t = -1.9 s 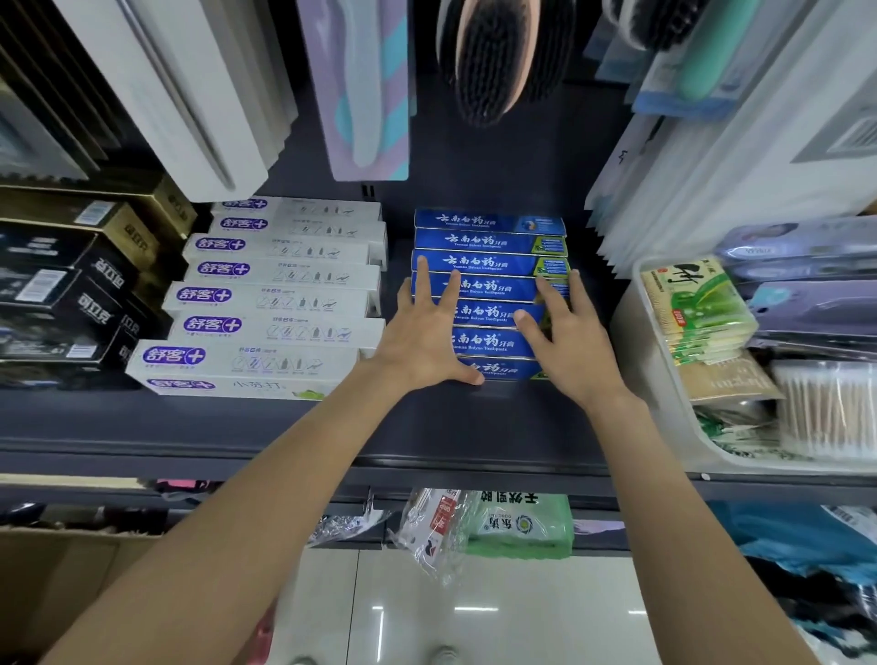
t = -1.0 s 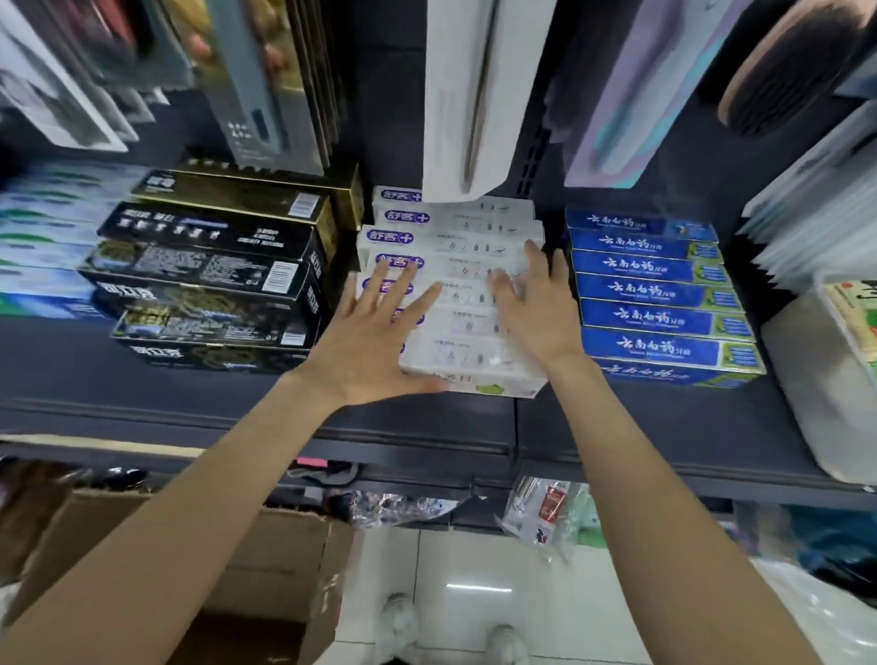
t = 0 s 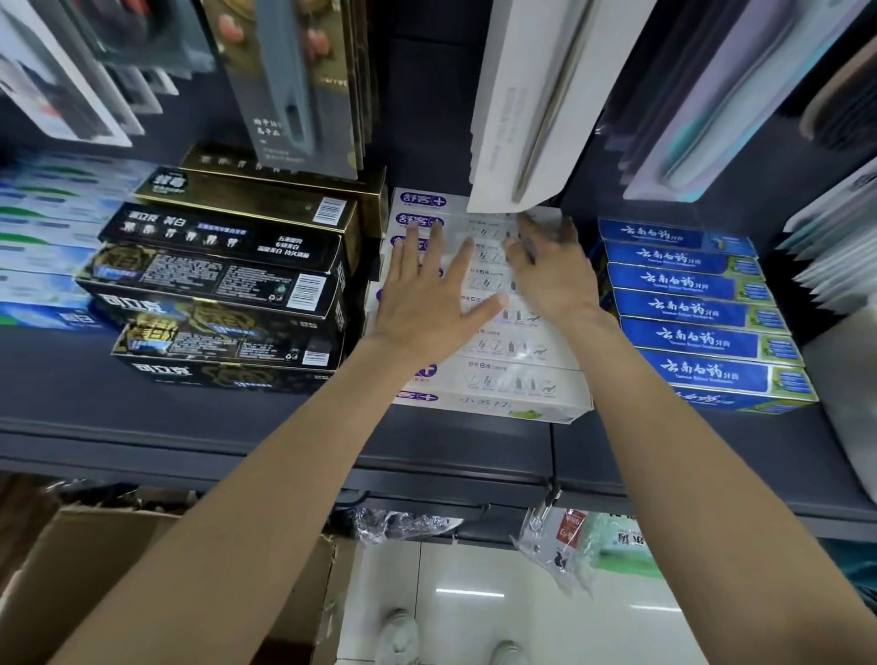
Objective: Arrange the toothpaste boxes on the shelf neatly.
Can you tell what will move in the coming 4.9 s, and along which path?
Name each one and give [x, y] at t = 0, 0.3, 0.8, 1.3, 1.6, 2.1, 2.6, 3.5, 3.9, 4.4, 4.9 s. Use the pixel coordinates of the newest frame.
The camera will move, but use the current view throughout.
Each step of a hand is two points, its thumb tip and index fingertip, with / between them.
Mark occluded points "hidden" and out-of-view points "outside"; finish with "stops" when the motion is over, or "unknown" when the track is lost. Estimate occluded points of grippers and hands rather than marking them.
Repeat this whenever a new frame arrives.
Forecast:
black and gold toothpaste boxes: [230, 267] [230, 267] [230, 267] [230, 267] [230, 267] [230, 267] [230, 267] [290, 270] [285, 273] [298, 271] [298, 255]
left hand: [502, 292]/[468, 231] [498, 280]/[460, 220] [487, 338]/[465, 273] [486, 335]/[466, 269] [485, 336]/[465, 270] [485, 334]/[479, 275] [450, 371]/[459, 343] [182, 361]/[92, 232] [185, 353]/[120, 224] [193, 297]/[153, 200] [190, 256]/[111, 168]
right hand: [513, 234]/[523, 204] [513, 236]/[522, 205] [532, 326]/[571, 281] [516, 330]/[552, 285] [517, 333]/[550, 286] [529, 403]/[563, 329] [526, 401]/[544, 321] [233, 343]/[289, 260] [266, 233]/[342, 189] [277, 201]/[328, 166] [289, 264]/[349, 197]

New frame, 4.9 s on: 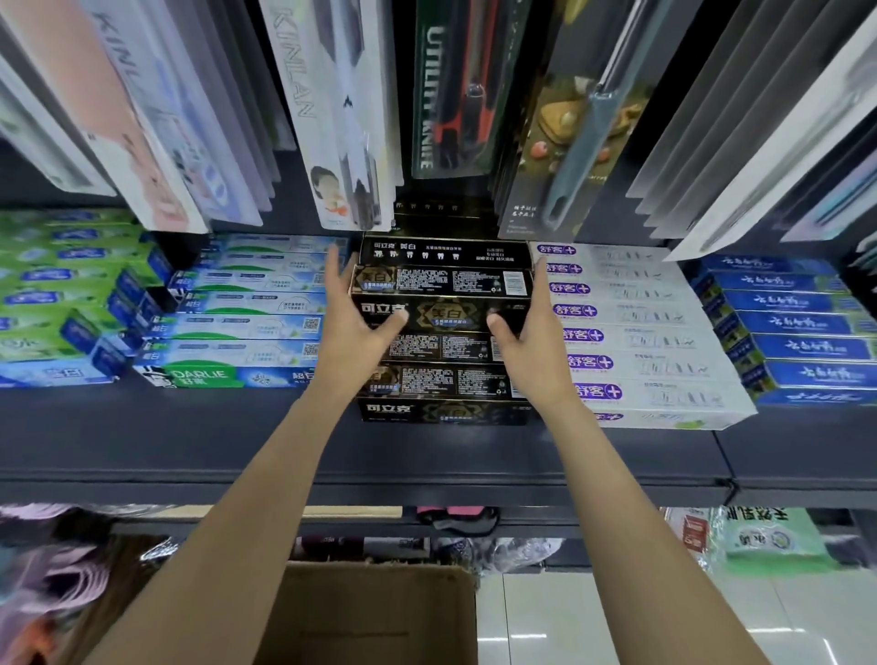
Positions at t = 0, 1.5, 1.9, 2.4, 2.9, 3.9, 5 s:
left hand: [409, 314]/[341, 247] [404, 324]/[370, 245] [401, 327]/[366, 253] [426, 401]/[351, 311] [424, 398]/[353, 304] [412, 332]/[341, 268] [405, 307]/[359, 235]
right hand: [488, 314]/[537, 255] [469, 327]/[493, 262] [469, 327]/[507, 257] [476, 369]/[523, 326] [465, 353]/[520, 299] [525, 339]/[540, 274] [515, 298]/[498, 263]

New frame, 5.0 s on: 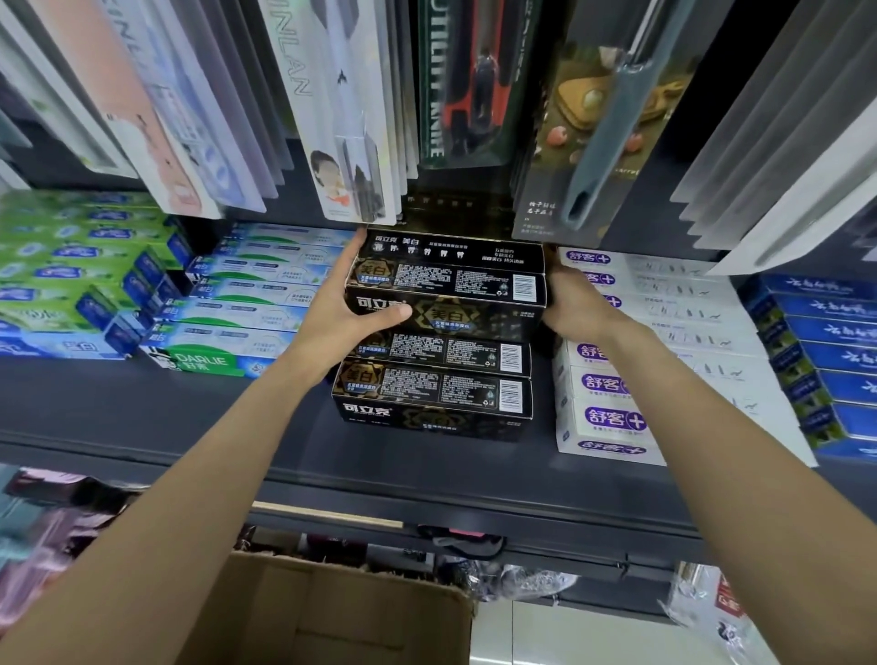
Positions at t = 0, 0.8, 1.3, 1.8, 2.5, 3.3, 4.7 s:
black and gold toothpaste boxes: [444, 310] [503, 319] stops
light blue Darlie toothpaste boxes: [251, 299] [251, 299] [251, 298] [265, 296] [268, 296] [285, 300] [261, 294]
left hand: [409, 308]/[368, 228] [232, 339]/[226, 293] [226, 360]/[211, 256] [230, 364]/[220, 258] [237, 362]/[233, 262] [269, 278]/[245, 227] [139, 392]/[158, 326]
right hand: [537, 307]/[521, 269] [358, 403]/[343, 364] [290, 302]/[330, 282] [298, 258]/[332, 231] [302, 258]/[325, 234] [294, 253]/[333, 230] [183, 381]/[207, 342]

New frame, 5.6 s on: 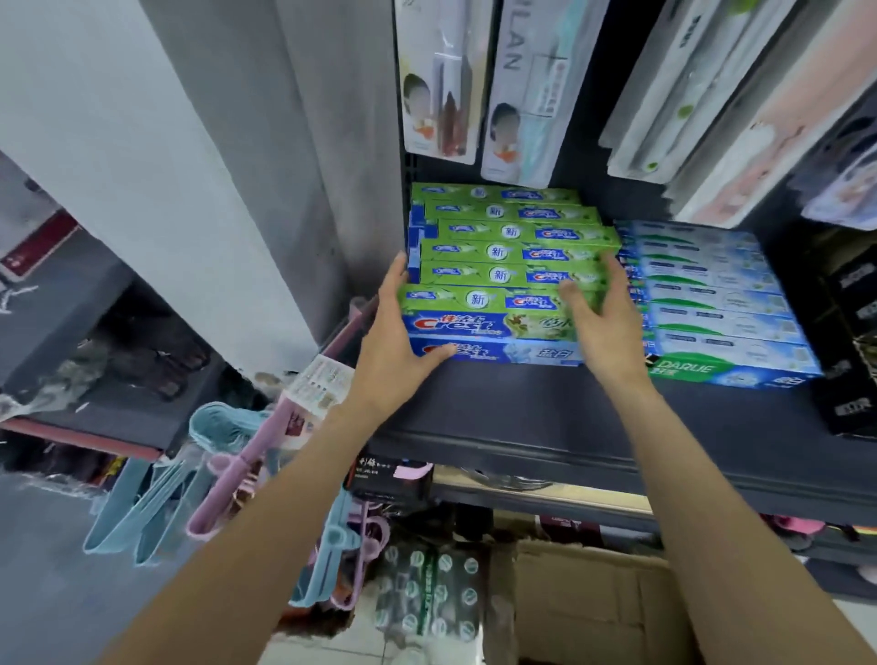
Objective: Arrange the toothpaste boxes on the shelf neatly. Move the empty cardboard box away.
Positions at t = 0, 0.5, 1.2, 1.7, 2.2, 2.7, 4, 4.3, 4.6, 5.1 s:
green and blue Crest toothpaste boxes: [504, 271] [500, 261] [491, 261] [492, 263] [492, 264] [489, 259] [487, 260] [486, 260] [486, 260] [474, 295]
left hand: [455, 346]/[399, 256] [461, 334]/[416, 244] [448, 235]/[424, 185] [441, 226]/[428, 185] [442, 228]/[431, 184] [407, 251]/[404, 232] [401, 263]/[393, 235] [400, 262]/[391, 236] [398, 259]/[389, 235] [460, 367]/[477, 350]
right hand: [565, 278]/[604, 248] [574, 250]/[616, 223] [529, 251]/[559, 211] [540, 229]/[577, 204] [536, 227]/[560, 204] [585, 286]/[591, 268] [560, 284]/[580, 264] [560, 285]/[578, 264] [557, 284]/[583, 268] [680, 394]/[668, 357]

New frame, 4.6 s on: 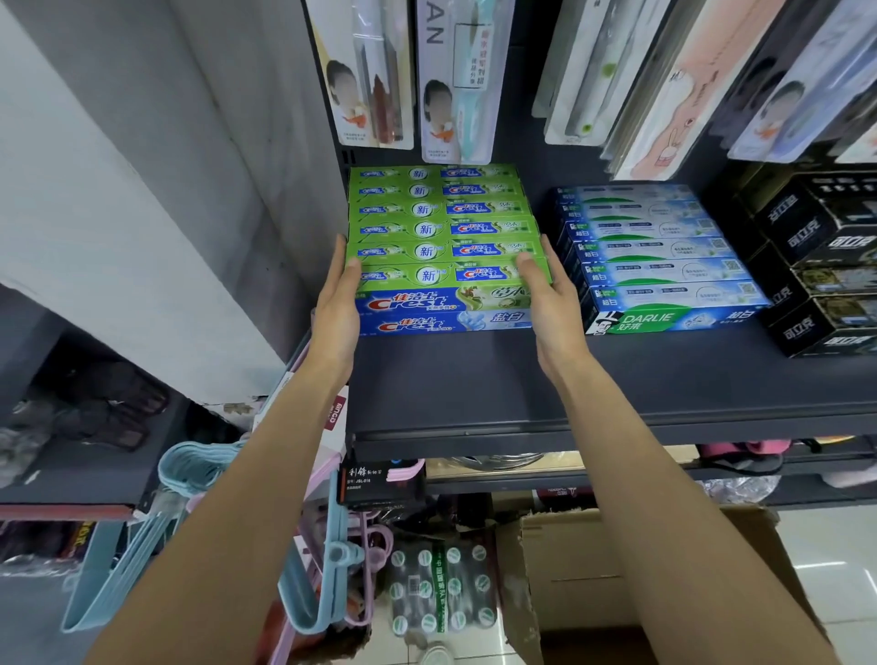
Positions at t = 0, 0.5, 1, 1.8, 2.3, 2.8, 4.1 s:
green and blue Crest toothpaste boxes: [443, 247] [437, 284] [437, 284] hidden hidden hidden hidden
empty cardboard box: [630, 590] [630, 590] [653, 582] [624, 603] outside hidden outside
left hand: [353, 258]/[340, 236] [436, 352]/[450, 333] outside outside outside unknown
right hand: [516, 259]/[538, 240] [651, 341]/[633, 308] [769, 662]/[745, 634] outside/[834, 637] outside unknown

